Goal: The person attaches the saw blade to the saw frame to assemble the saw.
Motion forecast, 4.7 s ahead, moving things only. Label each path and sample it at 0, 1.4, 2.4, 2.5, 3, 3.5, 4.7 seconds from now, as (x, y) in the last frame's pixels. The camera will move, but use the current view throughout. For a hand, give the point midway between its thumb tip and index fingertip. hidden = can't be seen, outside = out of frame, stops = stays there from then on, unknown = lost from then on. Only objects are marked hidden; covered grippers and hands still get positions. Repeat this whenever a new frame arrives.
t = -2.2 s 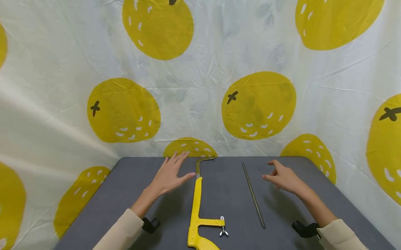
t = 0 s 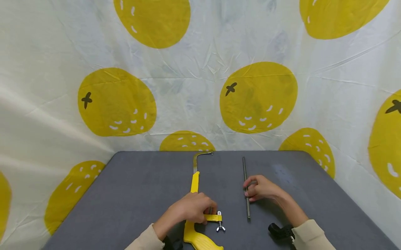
thin metal saw blade: (246, 187) (220, 181) (219, 183) (219, 183) (219, 183) stops
right hand: (249, 192) (226, 181) (224, 183) (224, 183) (224, 183) (223, 184) (222, 186)

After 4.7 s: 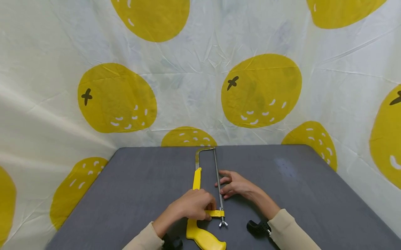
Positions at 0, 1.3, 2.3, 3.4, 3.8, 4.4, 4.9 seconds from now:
right hand: (224, 181) (224, 183) (222, 191) (231, 187) (238, 216) (235, 230) (234, 231)

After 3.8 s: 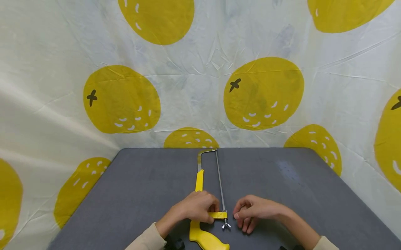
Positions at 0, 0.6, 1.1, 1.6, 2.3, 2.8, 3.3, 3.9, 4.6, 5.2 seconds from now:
right hand: (239, 218) (236, 232) (235, 232) (233, 235) stops

